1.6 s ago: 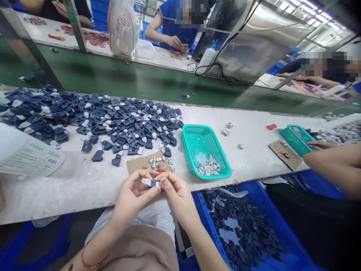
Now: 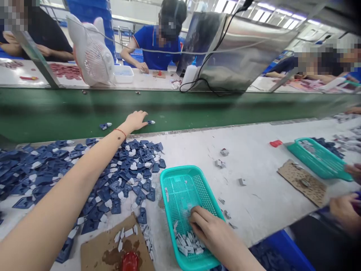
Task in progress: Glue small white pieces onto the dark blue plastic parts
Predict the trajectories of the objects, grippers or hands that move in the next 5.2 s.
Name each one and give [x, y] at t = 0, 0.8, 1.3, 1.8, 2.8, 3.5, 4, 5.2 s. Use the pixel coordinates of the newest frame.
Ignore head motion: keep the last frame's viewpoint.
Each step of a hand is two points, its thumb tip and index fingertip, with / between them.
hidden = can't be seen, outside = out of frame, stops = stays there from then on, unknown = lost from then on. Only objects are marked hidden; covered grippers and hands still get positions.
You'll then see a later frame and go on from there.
dark blue plastic part with white tip: [151, 122] [84, 197] outside outside outside outside outside [89, 127]
small white piece: hidden [182, 227] outside outside outside outside outside hidden
left hand: [147, 123]/[147, 115] [88, 210]/[89, 188] outside outside outside outside outside [92, 118]/[91, 114]
right hand: [192, 219]/[192, 227] [183, 230]/[182, 226] outside [117, 269]/outside outside outside outside unknown

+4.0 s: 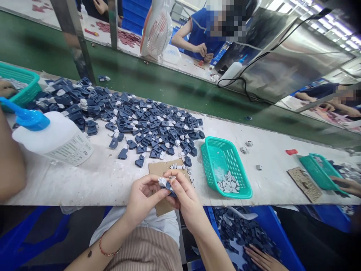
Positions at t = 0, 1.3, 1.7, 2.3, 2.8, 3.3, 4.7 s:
dark blue plastic part with white tip: [167, 185] [164, 87] [161, 90] stops
white glue bottle with blue nozzle: [56, 139] [56, 139] [56, 139] [135, 219] [153, 239] [154, 236] [71, 155]
left hand: [171, 189]/[167, 184] [170, 81]/[166, 78] unknown

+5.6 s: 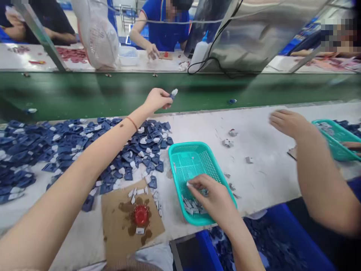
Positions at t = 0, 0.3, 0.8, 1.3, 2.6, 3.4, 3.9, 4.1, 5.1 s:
dark blue plastic part with white tip: [173, 94] [124, 141] [99, 227] [119, 231] [129, 238] [143, 218] [121, 119] [129, 110] [103, 108]
dark blue plastic part with white tip: [232, 101] [232, 101] [232, 101] [232, 101] [232, 101] [232, 101] [232, 101] [232, 101] [176, 109]
small white piece: [188, 184] [158, 210] [131, 218] [124, 229] [106, 263] [127, 242] hidden hidden hidden
left hand: [174, 103]/[173, 102] [134, 154]/[133, 138] [95, 234]/[101, 220] [112, 245]/[110, 234] [112, 266]/[111, 252] [128, 242]/[137, 234] [118, 123]/[121, 119] [126, 109]/[125, 108] [181, 109]/[181, 104]
right hand: [191, 186]/[189, 187] [162, 210]/[161, 211] [134, 218]/[133, 223] [121, 234]/[128, 226] [97, 252]/[98, 239] [169, 217]/[160, 208] [196, 201]/[191, 202] [195, 186]/[195, 188] [199, 187]/[194, 185]

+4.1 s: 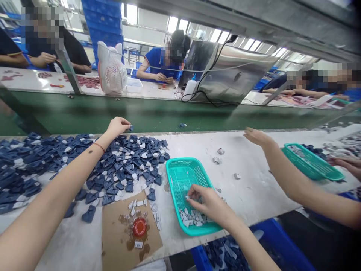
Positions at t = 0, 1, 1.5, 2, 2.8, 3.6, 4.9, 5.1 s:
dark blue plastic part with white tip: [130, 128] [107, 124] stops
dark blue plastic part with white tip: [183, 125] [174, 128] [137, 154] [104, 240] [120, 240] [119, 253] [132, 217] [120, 185]
small white piece: [187, 198] [188, 196] [173, 202] [134, 227] [126, 236] [114, 262] hidden hidden
left hand: [130, 127]/[130, 127] [176, 130]/[176, 126] [141, 157]/[141, 149] [106, 241]/[110, 230] [122, 244]/[117, 238] [111, 267]/[109, 255] [116, 231]/[122, 229] [114, 194]/[118, 190]
right hand: [188, 197]/[189, 199] [192, 199]/[188, 197] [175, 202]/[174, 202] [137, 226]/[135, 229] [123, 240]/[129, 233] [112, 262]/[115, 255] [184, 209]/[183, 213] [184, 210]/[183, 214]

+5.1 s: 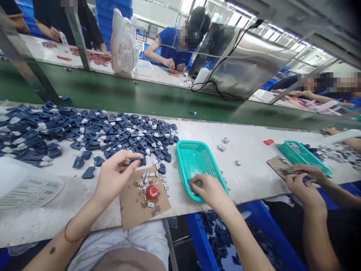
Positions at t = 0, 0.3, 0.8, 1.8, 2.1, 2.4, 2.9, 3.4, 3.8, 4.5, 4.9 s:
dark blue plastic part with white tip: [133, 160] [140, 113] [134, 110] [123, 104] stops
dark blue plastic part with white tip: [193, 113] [193, 113] [193, 113] [156, 126] [131, 191] [133, 202] [152, 195] [154, 195] [155, 197] [155, 204] [151, 209]
small white piece: hidden hidden [196, 175] [183, 176] [157, 189] [151, 189] [154, 191] [146, 199] [142, 203] [143, 209] hidden
left hand: [139, 159]/[142, 156] [144, 112]/[144, 111] [161, 103]/[159, 101] [165, 133]/[165, 126] [132, 193]/[133, 183] [129, 205]/[128, 199] [145, 201]/[140, 196] [146, 203]/[140, 199] [145, 208]/[140, 203] [146, 212]/[144, 207] [146, 211]/[153, 204]
right hand: [193, 183]/[191, 187] [196, 177]/[193, 181] [200, 175]/[193, 173] [186, 179]/[184, 177] [161, 189]/[158, 192] [154, 189]/[152, 193] [152, 192]/[155, 189] [145, 201]/[147, 200] [145, 206]/[146, 202] [143, 195]/[135, 192] [170, 186]/[160, 185]

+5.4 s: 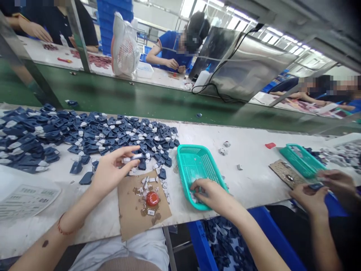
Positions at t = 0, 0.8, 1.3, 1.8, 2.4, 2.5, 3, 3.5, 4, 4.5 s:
dark blue plastic part with white tip: [133, 157] [116, 124] [107, 107] stops
dark blue plastic part with white tip: [199, 115] [199, 115] [199, 115] [188, 120] [167, 129] [157, 145] [120, 204] [120, 210] [120, 207] [124, 211]
small white piece: hidden [180, 167] [180, 167] [186, 175] [189, 172] [188, 172] [187, 169] [186, 170] [181, 176] [152, 195]
left hand: [138, 159]/[140, 149] [147, 107]/[146, 108] [183, 114]/[186, 107] [190, 114]/[189, 112] [167, 120]/[168, 120] [159, 140]/[157, 139] [123, 203]/[125, 193] [123, 213]/[125, 199] [122, 210]/[121, 200] [125, 216]/[125, 206]
right hand: [198, 192]/[191, 192] [197, 188]/[190, 183] [187, 170]/[184, 167] [192, 173]/[191, 174] [191, 170]/[188, 170] [191, 169]/[187, 172] [189, 166]/[187, 168] [186, 171]/[185, 169] [180, 178]/[179, 178] [153, 196]/[151, 201]

